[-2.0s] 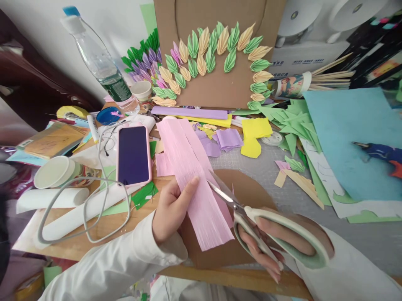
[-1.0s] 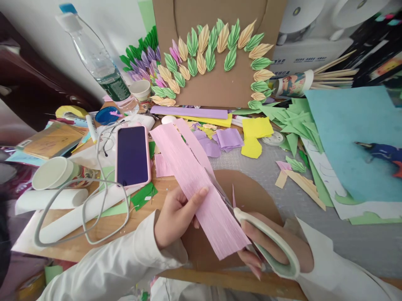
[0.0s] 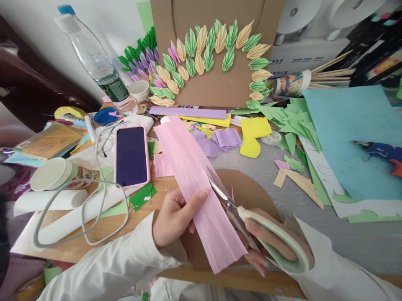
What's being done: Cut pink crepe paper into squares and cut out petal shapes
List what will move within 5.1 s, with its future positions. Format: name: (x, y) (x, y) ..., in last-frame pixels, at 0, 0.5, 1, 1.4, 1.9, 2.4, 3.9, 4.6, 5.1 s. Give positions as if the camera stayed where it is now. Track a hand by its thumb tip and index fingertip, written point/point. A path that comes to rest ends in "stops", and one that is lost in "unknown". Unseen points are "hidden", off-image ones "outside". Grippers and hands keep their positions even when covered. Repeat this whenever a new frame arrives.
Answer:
white-handled scissors: (230, 207) (230, 207) (233, 203) (235, 201) (244, 206) (239, 227) (247, 251) (241, 252) (241, 252)
wide pink crepe paper strip: (198, 194) (199, 194) (196, 192) (200, 195) (219, 210) (217, 254) (222, 283) (215, 273) (216, 275)
narrow pink crepe paper offcut: (195, 147) (197, 141) (201, 135) (200, 130) (192, 157) (123, 146) hidden hidden hidden
left hand: (209, 191)/(199, 218) (212, 192)/(202, 220) (206, 192)/(214, 186) (202, 184)/(202, 205) (185, 171)/(195, 156) (156, 168)/(157, 172) unknown

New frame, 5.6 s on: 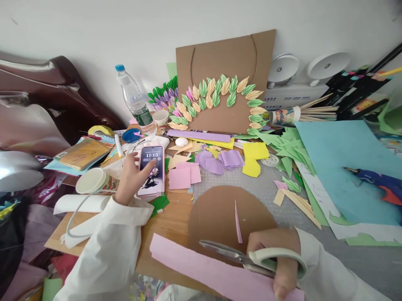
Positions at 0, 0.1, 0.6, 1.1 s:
white-handled scissors: (244, 259) (244, 260) (247, 242) (259, 207)
wide pink crepe paper strip: (220, 274) (221, 275) (225, 259) (235, 214)
left hand: (156, 161)/(141, 152) (164, 163)/(142, 149) (166, 163)/(145, 147) (199, 209)/(207, 237)
right hand: outside/(277, 274) outside/(277, 274) (284, 300)/(270, 265) (268, 247)/(248, 239)

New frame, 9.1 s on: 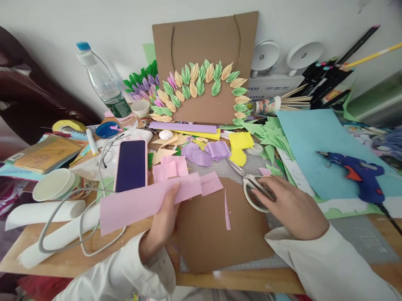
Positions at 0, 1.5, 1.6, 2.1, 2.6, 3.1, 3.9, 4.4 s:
wide pink crepe paper strip: hidden (180, 199) (181, 200) (186, 201) (206, 191) (227, 185) (232, 190) (214, 179)
right hand: (258, 187)/(259, 185) (218, 203)/(219, 207) (219, 203)/(220, 206) (217, 209)/(223, 211) (216, 212)/(221, 214) (216, 207)/(216, 207) (215, 215)/(217, 216) (255, 189)/(258, 187)

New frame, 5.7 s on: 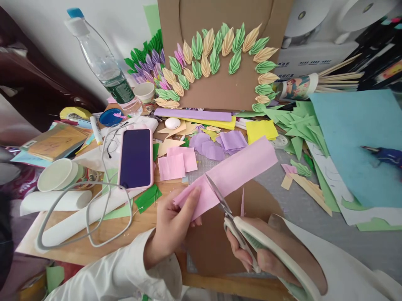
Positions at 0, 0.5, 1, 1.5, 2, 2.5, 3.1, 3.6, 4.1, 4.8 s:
white-handled scissors: (229, 215) (228, 213) (229, 212) (228, 211) (229, 209) (254, 193) (278, 182) stops
wide pink crepe paper strip: (226, 176) (226, 177) (225, 175) (224, 171) (226, 173) (222, 174) (222, 174) (223, 164) (228, 211) (224, 216)
folded pink crepe paper square: hidden hidden hidden hidden (201, 199) (189, 191) (185, 188) (200, 202) (210, 221) (210, 224)
left hand: (198, 191)/(197, 220) (198, 190)/(197, 219) (198, 188)/(198, 219) (197, 189)/(199, 222) (203, 192)/(203, 225) (192, 183)/(195, 212) (188, 180)/(190, 207) (205, 194)/(202, 222) (219, 220)/(215, 227) (206, 200)/(211, 233)
right hand: (255, 254)/(244, 255) (255, 250)/(244, 254) (238, 238)/(247, 253) (235, 233)/(249, 249) (233, 225)/(246, 247) (249, 209)/(261, 227) (280, 187)/(274, 183) (238, 175)/(232, 177) (231, 223)/(215, 223) (229, 223)/(213, 217)

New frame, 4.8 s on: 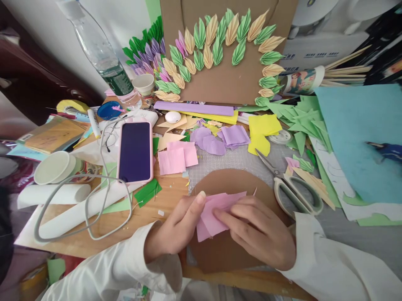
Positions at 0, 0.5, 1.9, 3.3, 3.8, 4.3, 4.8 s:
white-handled scissors: (278, 176) (278, 176) (278, 176) (302, 174) (245, 226) (230, 221) (228, 217)
wide pink crepe paper strip: (225, 209) (232, 219) (233, 223) (205, 177) (197, 173) (205, 183) (211, 186)
folded pink crepe paper square: (210, 217) (211, 222) (212, 218) (185, 188) (178, 186) (186, 195) (191, 197)
right hand: (230, 217)/(214, 211) (247, 225)/(231, 206) (234, 210)/(232, 216) (308, 198)/(308, 187) (253, 271)/(259, 269) (233, 249)/(239, 259) (231, 249)/(237, 259)

